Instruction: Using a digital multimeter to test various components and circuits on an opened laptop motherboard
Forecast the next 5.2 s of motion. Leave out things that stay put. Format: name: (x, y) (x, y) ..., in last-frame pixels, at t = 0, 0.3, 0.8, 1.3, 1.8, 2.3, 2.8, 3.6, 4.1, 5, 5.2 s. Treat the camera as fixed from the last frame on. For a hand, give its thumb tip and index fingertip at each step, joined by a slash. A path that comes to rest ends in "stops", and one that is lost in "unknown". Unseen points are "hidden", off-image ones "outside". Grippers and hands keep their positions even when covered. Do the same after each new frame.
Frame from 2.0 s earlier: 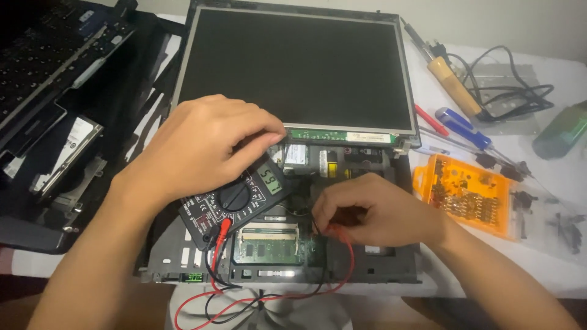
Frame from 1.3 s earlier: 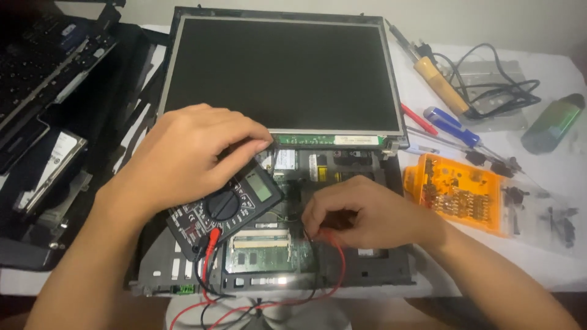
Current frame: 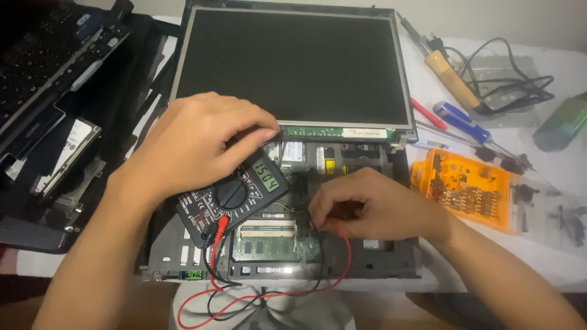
black digital multimeter: (231, 194) (231, 194) (231, 194) (231, 194) (231, 194) (231, 194) (231, 194) (231, 194) (231, 194) (265, 226) (256, 225)
red test probe with lead: (336, 226) (335, 226) (334, 227) (335, 227) (334, 227) (333, 228) (336, 228) (334, 229) (338, 224) (327, 172) (332, 177)
black test probe with lead: (273, 140) (275, 138) (273, 137) (264, 138) (265, 137) (266, 137) (288, 155) (293, 158) (224, 110) (258, 216) (241, 193)
left hand: (267, 132)/(272, 133) (267, 135)/(277, 126) (262, 133)/(279, 129) (252, 130)/(286, 122) (291, 163)/(322, 151) (264, 139)/(269, 132) (303, 160)/(306, 161) (305, 162)/(313, 161) (210, 80)/(214, 77) (275, 257)/(274, 185) (265, 225)/(291, 175)
right hand: (324, 228)/(321, 230) (329, 227)/(321, 230) (324, 228)/(321, 230) (327, 230)/(323, 230) (325, 230)/(321, 232) (325, 229)/(323, 231) (326, 228)/(324, 232) (326, 228)/(322, 232) (323, 235)/(321, 230) (329, 177)/(327, 177) (331, 177)/(324, 176)

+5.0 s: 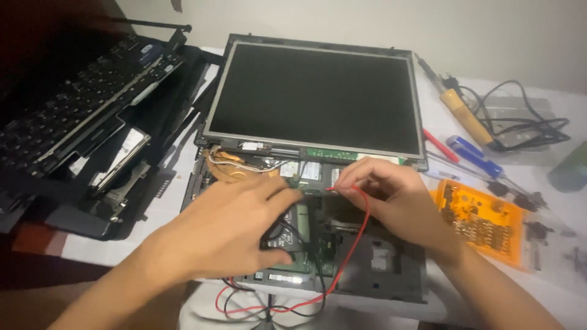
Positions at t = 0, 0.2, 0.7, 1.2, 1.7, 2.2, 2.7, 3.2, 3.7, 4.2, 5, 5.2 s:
black digital multimeter: (283, 234) (277, 230) (274, 226) stops
red test probe with lead: (344, 189) (348, 194) (324, 179) (339, 186) (338, 187) (336, 187) (338, 183) (336, 187) (338, 189) (338, 191) (337, 195) (336, 196)
black test probe with lead: (278, 223) (266, 200) (226, 125) (265, 150) (269, 150) (290, 147) (279, 147) (281, 149) (280, 154) (283, 161) (281, 169) (281, 167)
left hand: (289, 262)/(294, 196) (285, 229)/(312, 187) (222, 106)/(270, 114) (275, 139)/(278, 157) (281, 145)/(282, 162) (309, 149)/(304, 164) (298, 152)/(297, 169) (302, 155)/(300, 162) (301, 162)/(300, 172) (304, 172)/(304, 176) (300, 182)/(298, 184) (299, 179)/(299, 180)
right hand: (345, 193)/(343, 193) (347, 194)/(341, 192) (315, 179)/(312, 178) (331, 185)/(328, 184) (331, 189)/(328, 183) (331, 187)/(326, 184) (331, 188)/(329, 180) (331, 189)/(328, 181) (333, 193)/(329, 184) (329, 191)/(328, 186) (334, 195)/(327, 191) (331, 198)/(327, 194)

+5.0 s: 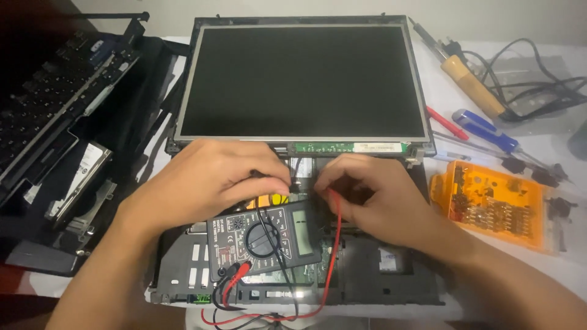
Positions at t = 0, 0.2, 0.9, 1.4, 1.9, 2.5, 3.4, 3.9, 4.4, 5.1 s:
black digital multimeter: (262, 240) (262, 240) (262, 240) (262, 240) (262, 240) (272, 234) (262, 201) (245, 210) stops
red test probe with lead: (332, 196) (331, 198) (329, 199) (329, 200) (334, 196) (336, 185) (333, 190) (333, 181) (327, 183) (333, 181)
black test probe with lead: (262, 176) (262, 174) (254, 157) (258, 157) (258, 158) (264, 227) (257, 201) (203, 139) (232, 148) (244, 162)
left hand: (285, 190)/(285, 190) (284, 186)/(286, 185) (276, 163)/(279, 170) (282, 163)/(281, 170) (286, 169)/(282, 173) (292, 271)/(306, 196) (290, 225)/(291, 158) (169, 87)/(250, 116) (265, 141)/(269, 157) (274, 170)/(282, 164)
right hand: (328, 197)/(319, 194) (325, 200)/(320, 197) (322, 202)/(318, 197) (323, 200)/(319, 198) (325, 200)/(317, 193) (325, 186)/(323, 184) (325, 190)/(320, 190) (326, 188)/(320, 180) stops

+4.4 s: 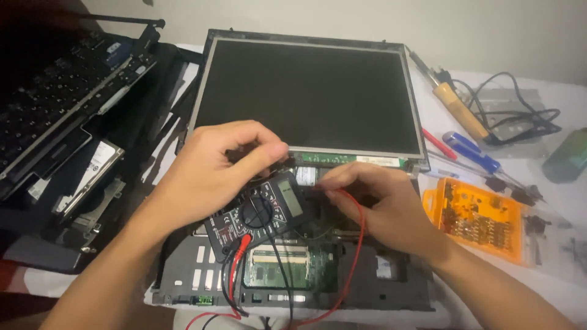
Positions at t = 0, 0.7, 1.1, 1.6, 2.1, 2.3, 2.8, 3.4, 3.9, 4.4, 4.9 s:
black digital multimeter: (256, 214) (256, 214) (261, 220) (264, 224) stops
red test probe with lead: (334, 192) (339, 190) (339, 189) (338, 192) (335, 218) (343, 230) (351, 230) (349, 245) (349, 252) (350, 257) (349, 261)
black test probe with lead: (249, 153) (260, 167) (261, 182) (250, 160) (258, 161) (261, 161) (263, 157) stops
left hand: (282, 149)/(283, 164) (288, 176)/(295, 171) (289, 199)/(301, 186) (283, 168)/(286, 165) (292, 158)/(289, 178) (294, 161)/(292, 177) (296, 159)/(294, 176) (302, 160)/(287, 171) (301, 161)/(281, 171) stops
right hand: (328, 195)/(323, 192) (331, 193)/(326, 189) (333, 194)/(327, 191) (331, 195)/(327, 194) (332, 221)/(333, 222) (332, 239)/(331, 237) (337, 238)/(336, 238) (337, 247)/(336, 248) (334, 253)/(333, 256) (338, 258)/(337, 260) (335, 263)/(340, 265)

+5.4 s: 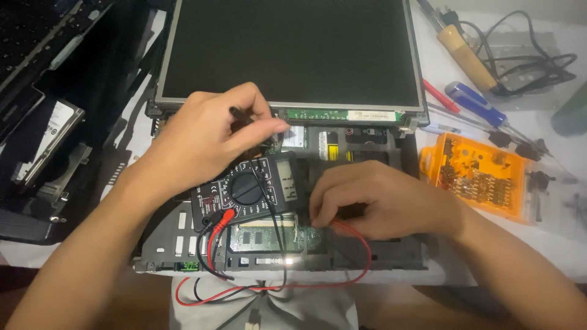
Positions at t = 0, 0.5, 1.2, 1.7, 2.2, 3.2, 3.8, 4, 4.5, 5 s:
black test probe with lead: (243, 117) (244, 122) (244, 123) (245, 124) (243, 125) (238, 122) (244, 120) (248, 122) (255, 117) (256, 119)
left hand: (283, 127)/(260, 138) (284, 130)/(255, 139) (285, 134)/(256, 138) (283, 133)/(254, 137) (285, 137)/(255, 141) (283, 128)/(243, 142) (286, 129)/(251, 140) (292, 137)/(259, 144) (290, 131)/(275, 144) (291, 130)/(267, 144)

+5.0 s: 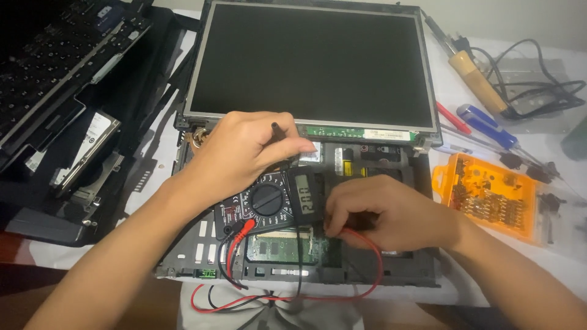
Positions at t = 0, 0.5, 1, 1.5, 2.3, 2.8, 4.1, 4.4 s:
red test probe with lead: (351, 236) (352, 238) (354, 238) (355, 236) (351, 181) (346, 191) (337, 191) (333, 189)
black test probe with lead: (278, 134) (277, 136) (271, 135) (269, 136) (271, 138) (282, 147) stops
left hand: (311, 146)/(287, 157) (313, 149)/(289, 159) (308, 142)/(278, 161) (305, 142)/(284, 159) (310, 149)/(300, 159) (320, 161)/(310, 164) (316, 164)/(309, 164) (316, 165)/(310, 165)
right hand: (335, 239)/(335, 240) (337, 241)/(332, 242) (338, 240)/(335, 241) (337, 241)/(334, 239) (339, 181)/(337, 176) (341, 188)/(334, 187) (339, 187)/(328, 182) (334, 186)/(324, 179)

